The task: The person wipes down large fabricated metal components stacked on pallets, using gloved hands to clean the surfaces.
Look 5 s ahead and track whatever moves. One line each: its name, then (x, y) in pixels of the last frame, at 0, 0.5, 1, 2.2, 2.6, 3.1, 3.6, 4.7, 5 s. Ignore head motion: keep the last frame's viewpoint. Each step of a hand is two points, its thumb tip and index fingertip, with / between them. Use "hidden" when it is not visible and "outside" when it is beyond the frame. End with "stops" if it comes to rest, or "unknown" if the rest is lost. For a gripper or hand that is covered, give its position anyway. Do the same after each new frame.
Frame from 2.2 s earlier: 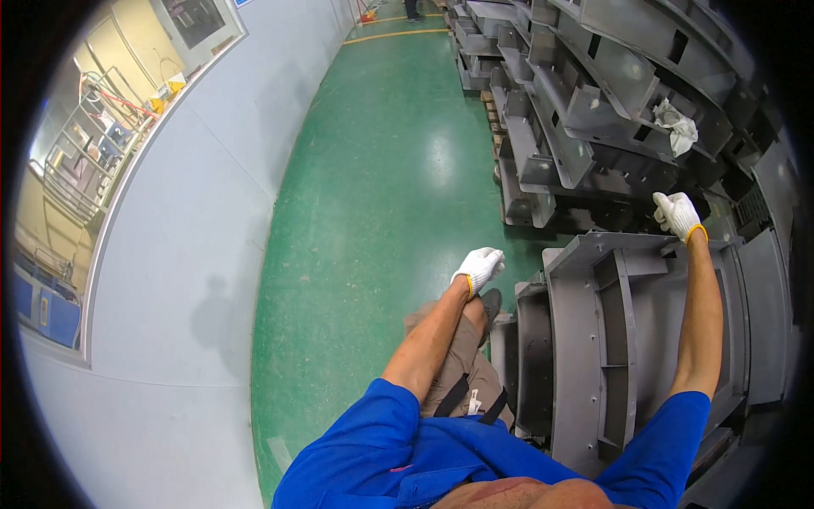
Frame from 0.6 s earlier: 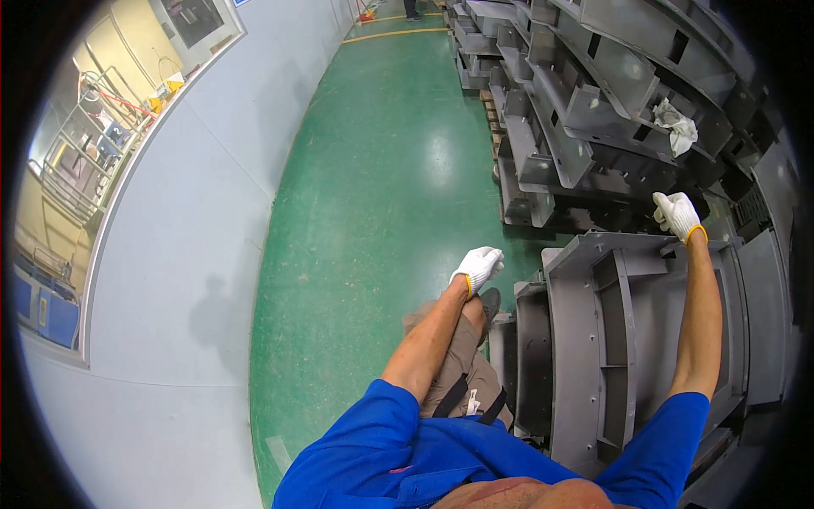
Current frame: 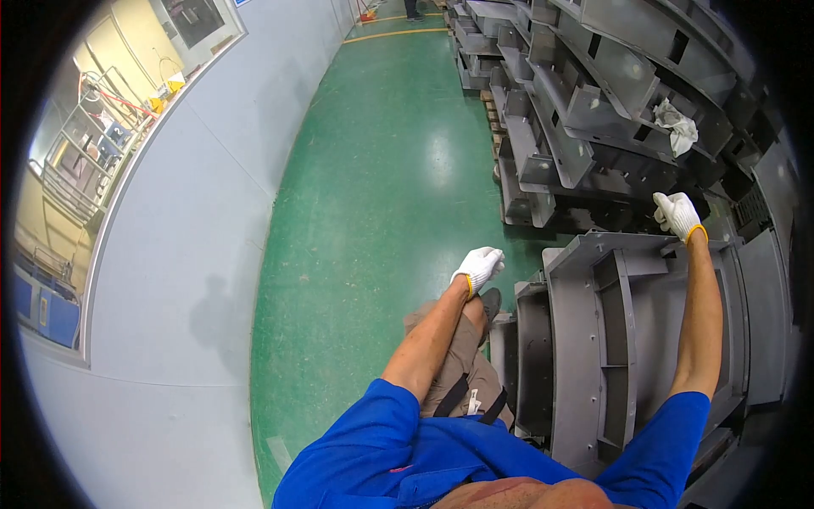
right hand: (657, 193)/(662, 218) (657, 192)/(662, 217) (657, 193)/(662, 218) (659, 185)/(663, 219) (661, 175)/(661, 210) (657, 192)/(659, 206) (652, 181)/(658, 188) (655, 192)/(659, 216) (655, 191)/(660, 215)

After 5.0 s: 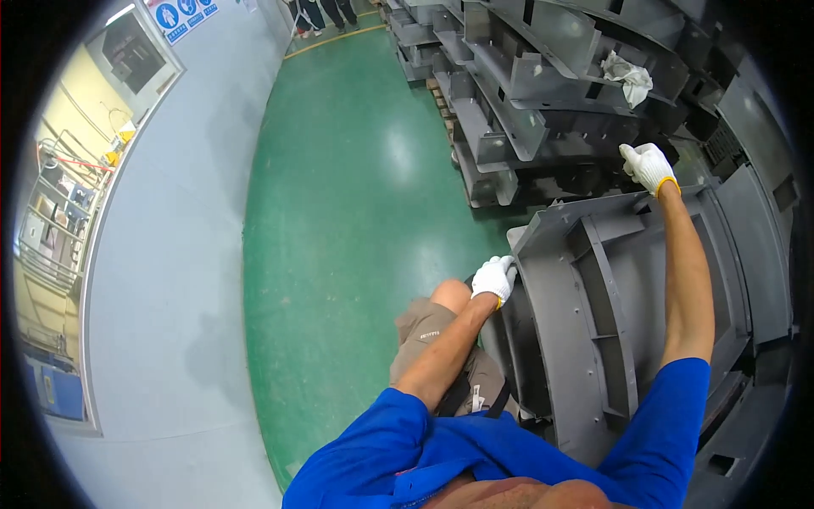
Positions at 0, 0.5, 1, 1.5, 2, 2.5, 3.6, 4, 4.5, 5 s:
right hand: (623, 144)/(633, 168) (622, 143)/(632, 168) (623, 146)/(634, 171) (621, 145)/(632, 170) (622, 141)/(632, 168) (624, 141)/(633, 169) (634, 139)/(632, 165) (633, 164)/(626, 164) (629, 150)/(629, 166) (632, 139)/(631, 165)

